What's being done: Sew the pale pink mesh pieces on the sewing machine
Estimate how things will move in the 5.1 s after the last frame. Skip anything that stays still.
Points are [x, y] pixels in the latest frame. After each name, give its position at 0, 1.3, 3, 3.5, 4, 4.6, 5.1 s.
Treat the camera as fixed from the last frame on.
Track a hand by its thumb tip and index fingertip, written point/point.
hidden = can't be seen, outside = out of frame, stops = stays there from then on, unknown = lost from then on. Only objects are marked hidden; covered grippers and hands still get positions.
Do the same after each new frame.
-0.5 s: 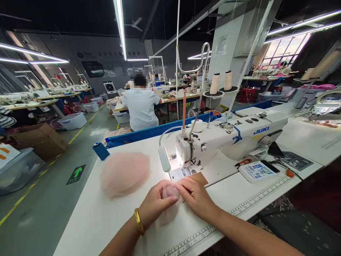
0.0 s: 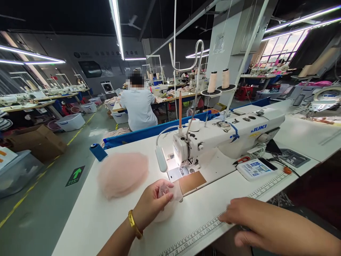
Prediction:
pale pink mesh piece: [168, 201] [180, 197] [182, 194] [179, 190] [180, 191] [180, 195] [185, 197]
left hand: [177, 193]/[174, 190] [180, 193]/[177, 190] [186, 181]/[180, 186] [186, 192]/[183, 189] [186, 191]/[180, 188] [187, 184]/[182, 182] [181, 181]/[180, 187]
right hand: [232, 241]/[227, 232] [187, 196]/[184, 189] [185, 179]/[188, 184] unknown

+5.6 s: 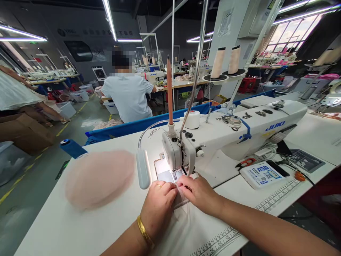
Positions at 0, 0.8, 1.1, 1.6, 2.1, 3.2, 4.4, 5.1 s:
pale pink mesh piece: [180, 201] [178, 193] [178, 193] [176, 191] [174, 184] [178, 188] [173, 180] [177, 182]
left hand: [171, 192]/[178, 197] [172, 186]/[177, 186] [171, 186]/[176, 184] [166, 201]/[173, 205] [171, 185]/[173, 194] [170, 193]/[177, 200] [168, 184]/[171, 191] [165, 191]/[167, 198]
right hand: [184, 184]/[180, 189] [185, 179]/[179, 182] [186, 180]/[179, 183] [186, 191]/[186, 199] [184, 180]/[180, 184] [190, 188]/[185, 193] [188, 183]/[178, 182] [202, 168]/[197, 173]

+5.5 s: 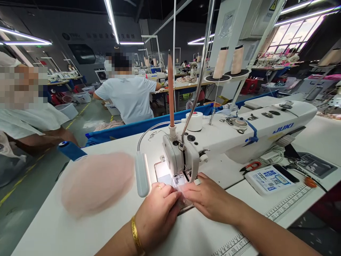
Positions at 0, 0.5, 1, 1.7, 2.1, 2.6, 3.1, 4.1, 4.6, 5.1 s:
pale pink mesh piece: [180, 191] [182, 192] [180, 191] [173, 183] [168, 179] [121, 214] outside hidden hidden hidden
pale pink mesh piece: hidden hidden hidden hidden hidden hidden hidden hidden [207, 158] [224, 187]
left hand: [174, 205]/[181, 204] [174, 199]/[181, 203] [172, 195]/[179, 197] [166, 179]/[170, 179] [170, 159]/[167, 165] [126, 189]/[126, 193] outside unknown
right hand: [195, 196]/[192, 203] [195, 196]/[193, 205] [195, 195]/[185, 198] [194, 189]/[182, 186] [194, 189]/[180, 187] [177, 225]/[158, 235] outside [152, 220]/[146, 218] [198, 158]/[194, 156] [239, 200]/[228, 199]

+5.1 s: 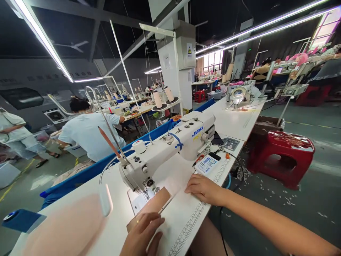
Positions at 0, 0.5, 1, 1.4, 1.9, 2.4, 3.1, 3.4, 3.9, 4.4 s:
pale pink mesh piece: [180, 186] [178, 202] [168, 223] [163, 228] [152, 239] [152, 223] [153, 223] [152, 222] [152, 223] [152, 225]
right hand: [189, 191]/[185, 194] [188, 189]/[183, 185] [181, 189]/[179, 189] [168, 208]/[169, 208] [151, 221]/[157, 221] [153, 207]/[156, 209] [152, 207]/[154, 210] stops

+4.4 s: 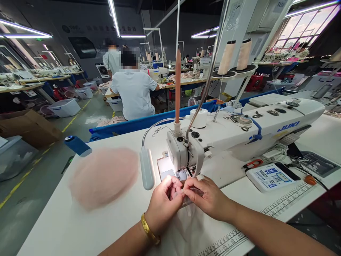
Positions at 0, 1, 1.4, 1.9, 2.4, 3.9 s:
pale pink mesh piece: [185, 209] [185, 206] [184, 209] [184, 211] [200, 253] [183, 205]
left hand: [186, 193]/[179, 193] [185, 189]/[184, 196] [180, 191]/[182, 196] [177, 192]/[182, 197] [206, 234]/[197, 237] [178, 189]/[181, 192]
right hand: [186, 189]/[187, 195] [184, 191]/[184, 190] [187, 195]/[188, 196] [191, 196]/[189, 200] [200, 223]/[204, 229] [190, 180]/[182, 180]

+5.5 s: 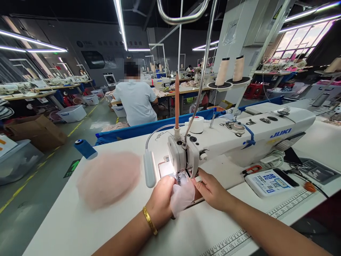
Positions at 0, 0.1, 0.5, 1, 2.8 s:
pale pink mesh piece: [182, 196] [181, 197] [185, 189] [187, 188] [190, 197]
right hand: [191, 181]/[190, 184] [187, 201]/[186, 192] [192, 182]/[187, 187] [192, 179]/[196, 191] [191, 191]/[192, 195]

